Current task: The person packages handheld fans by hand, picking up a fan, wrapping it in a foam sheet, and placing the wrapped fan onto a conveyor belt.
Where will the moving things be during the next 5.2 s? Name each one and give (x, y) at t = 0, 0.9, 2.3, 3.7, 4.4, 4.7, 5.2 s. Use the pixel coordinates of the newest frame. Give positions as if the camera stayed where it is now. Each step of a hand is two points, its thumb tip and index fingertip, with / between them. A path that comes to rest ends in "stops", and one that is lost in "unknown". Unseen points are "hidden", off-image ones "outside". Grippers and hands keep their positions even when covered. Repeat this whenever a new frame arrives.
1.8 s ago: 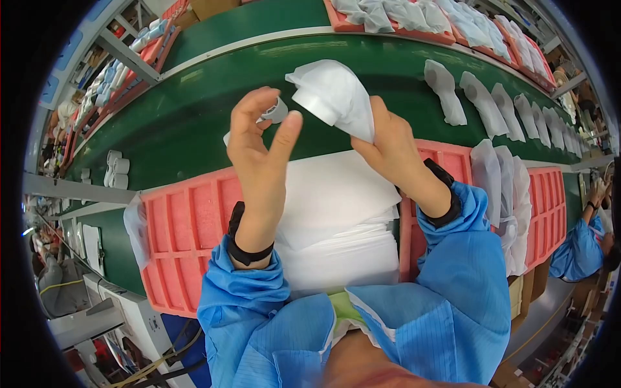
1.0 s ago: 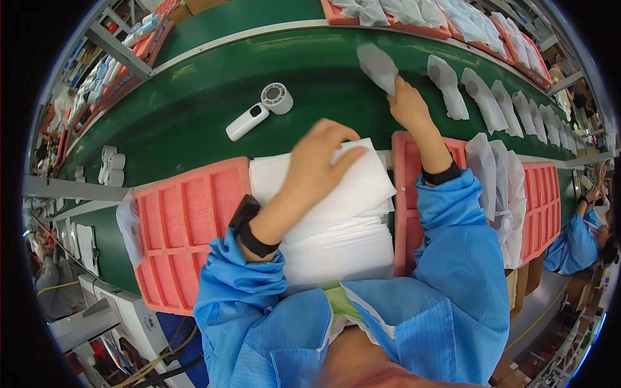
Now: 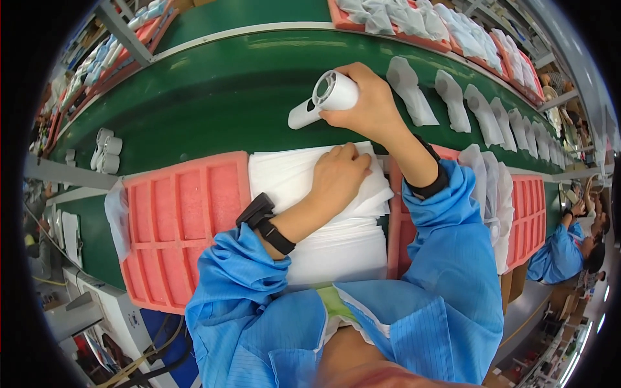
white handheld fan: (325, 99) (427, 132) (446, 100) (412, 106) (378, 96) (385, 95) (403, 83)
white foam sleeve: (301, 175) (301, 175) (313, 176) (369, 109) (366, 100) (372, 97) (402, 83)
left hand: (367, 175)/(364, 164) (378, 186)/(359, 156) (373, 184)/(364, 172) (370, 161)/(384, 129) (348, 134)/(333, 106) (343, 130)/(336, 119) (370, 154)/(363, 149)
right hand: (324, 114)/(334, 74) (391, 121)/(382, 102) (397, 115)/(411, 79) (364, 138)/(376, 92) (359, 144)/(360, 113) (353, 144)/(355, 118) (404, 105)/(406, 93)

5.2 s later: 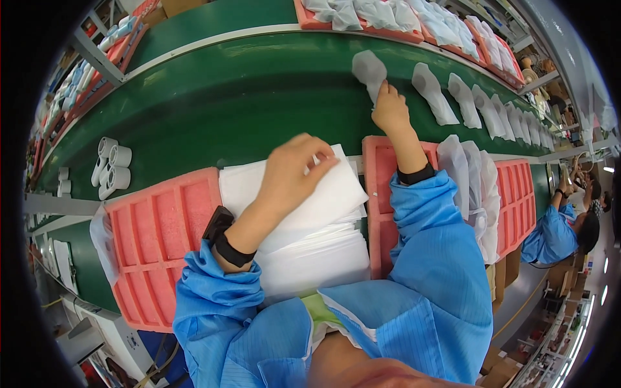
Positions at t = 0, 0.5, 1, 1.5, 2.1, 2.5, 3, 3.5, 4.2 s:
white handheld fan: (370, 75) (382, 79) stops
white handheld fan: (115, 180) (115, 180) (107, 179) (163, 118) (298, 101) (328, 90) (331, 116) (297, 142) (307, 112)
white foam sleeve: (370, 75) (382, 79) stops
white foam sleeve: hidden hidden (269, 181) (269, 181) (269, 181) (304, 179) (287, 131) (264, 121) (294, 112)
left hand: (331, 161)/(323, 156) (337, 178)/(331, 173) (115, 138)/(96, 141) (172, 113)/(144, 108) (328, 167)/(320, 151) (314, 157)/(307, 152) (268, 119)/(268, 118) (287, 150)/(280, 122) (297, 153)/(299, 107)
right hand: (375, 98)/(377, 84) (341, 104)/(327, 100) (334, 91)/(325, 88) (316, 103)/(309, 88) (307, 112)/(314, 80) (341, 103)/(344, 67) (340, 135)/(328, 90) (302, 156)/(280, 104) (298, 132)/(315, 82)

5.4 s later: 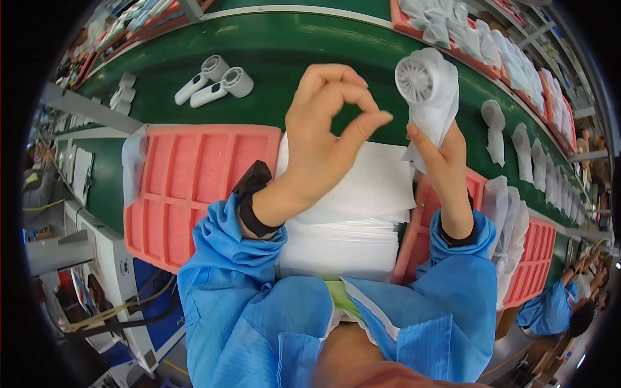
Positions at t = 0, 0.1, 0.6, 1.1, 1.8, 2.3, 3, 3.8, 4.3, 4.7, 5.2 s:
white handheld fan: (427, 99) (417, 100) (406, 99) (417, 89) (472, 121) stops
white handheld fan: (222, 88) (222, 88) (222, 88) (225, 91) (402, 112) (441, 110) (449, 129) (439, 132) (390, 135) (406, 123) (399, 104)
white foam sleeve: (430, 107) (421, 104) (406, 99) (417, 89) (472, 121) stops
white foam sleeve: hidden hidden hidden (337, 166) (337, 166) (337, 166) (372, 166) (361, 116) (372, 109) (400, 120) (397, 104)
left hand: (383, 128)/(374, 113) (385, 123)/(371, 105) (383, 121)/(371, 110) (274, 70)/(255, 56) (397, 168)/(395, 147) (393, 181)/(385, 170) (381, 134)/(380, 131) (355, 103)/(356, 105) (386, 156)/(391, 143) (386, 155)/(399, 114) (375, 144)/(356, 87)
right hand: (404, 136)/(413, 112) (402, 138)/(414, 111) (394, 137)/(412, 114) (425, 117)/(432, 98) (394, 124)/(409, 94) (427, 119)/(445, 92) (435, 154)/(443, 107) (427, 161)/(446, 114) (374, 159)/(388, 108) (381, 149)/(410, 103) (387, 146)/(399, 119)

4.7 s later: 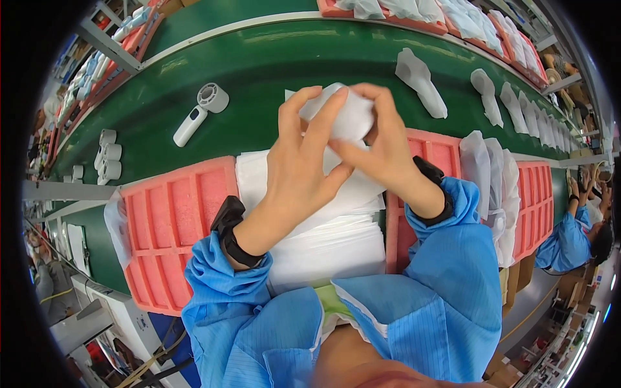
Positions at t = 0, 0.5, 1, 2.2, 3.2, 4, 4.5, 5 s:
white handheld fan: (344, 114) (322, 98) (302, 115) (410, 86) stops
white handheld fan: (201, 112) (201, 112) (201, 112) (201, 112) (382, 124) (318, 132) (297, 132) (289, 86)
white foam sleeve: (340, 112) (324, 98) (303, 115) (410, 86) stops
white foam sleeve: hidden hidden hidden (289, 172) (324, 159) (323, 106) (319, 114) (331, 78)
left hand: (343, 151)/(341, 104) (315, 150)/(276, 94) (328, 147)/(299, 130) (361, 169)/(355, 155) (325, 129)/(323, 128) (328, 149)/(334, 140) (329, 137)/(325, 96) (300, 121)/(255, 79)
right hand: (336, 145)/(354, 86) (344, 139)/(348, 107) (344, 134)/(352, 108) (260, 97)/(255, 61) (418, 127)/(424, 69) (341, 138)/(326, 78) (329, 138)/(342, 85) (343, 123)/(344, 92)

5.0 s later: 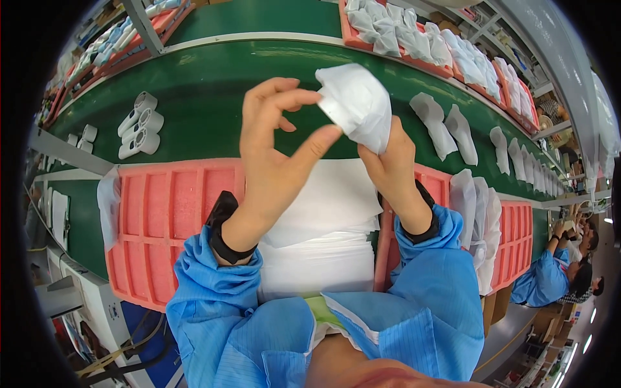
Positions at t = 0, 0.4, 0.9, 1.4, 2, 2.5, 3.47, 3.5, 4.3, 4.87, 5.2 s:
white handheld fan: (357, 105) (338, 116) (363, 160) (374, 176) (372, 167) (371, 168) (364, 131) (363, 131) (401, 105) (414, 117) (414, 117)
white handheld fan: (140, 145) (140, 145) (140, 145) (140, 145) (140, 145) (140, 145) (140, 145) (140, 145) (140, 145) (140, 145) (176, 139)
white foam sleeve: (359, 107) (346, 115) (375, 160) (384, 177) (383, 167) (383, 168) (373, 133) (371, 133) (401, 105) (414, 117) (414, 117)
left hand: (336, 136)/(307, 91) (359, 151)/(316, 92) (371, 189)/(362, 136) (369, 190)/(378, 157) (365, 188)/(374, 150) (365, 185)/(373, 149) (353, 154)/(346, 120) (350, 151)/(344, 122) (356, 159)/(349, 145) (377, 189)/(378, 170) (370, 179)/(371, 167)
right hand: (357, 148)/(364, 121) (334, 166)/(343, 136) (376, 169)/(366, 120) (346, 194)/(360, 145) (367, 160)/(368, 130) (348, 183)/(352, 139) (338, 180)/(333, 138) (339, 177)/(334, 140) (399, 124)/(408, 106) (210, 144)/(210, 118) (202, 142)/(206, 110)

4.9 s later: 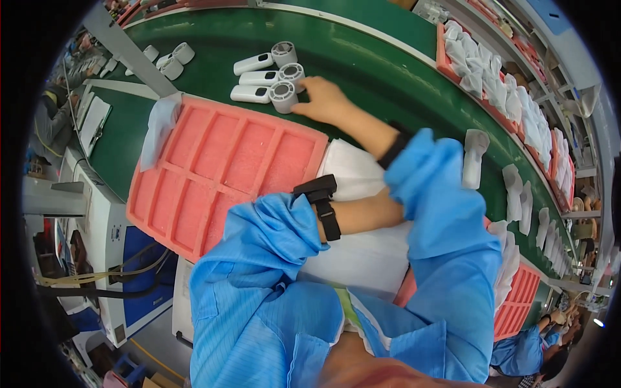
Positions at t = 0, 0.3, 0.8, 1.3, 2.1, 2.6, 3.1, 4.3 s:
white handheld fan: (266, 95) (285, 90) (512, 182) (482, 182) (451, 161) (428, 148) (428, 138) (471, 151)
white handheld fan: (273, 77) (273, 77) (273, 77) (273, 77) (273, 77) (273, 77) (273, 77) (332, 98)
white foam sleeve: (354, 175) (354, 175) (398, 200) (410, 178) (430, 149) (422, 139) (423, 136) (471, 151)
left hand: (432, 210)/(439, 193) (431, 199)/(435, 189) (424, 184)/(422, 176) (426, 161)/(425, 152) (421, 187)/(454, 173) (428, 178)/(439, 139) (426, 158)/(427, 149) (401, 199)/(405, 195)
right hand: (290, 109)/(297, 85) (288, 104)/(301, 76) (514, 201)/(529, 167) (478, 201)/(490, 162) (429, 165)/(457, 137) (411, 180)/(430, 148) (418, 168)/(433, 154) (336, 103)/(345, 84)

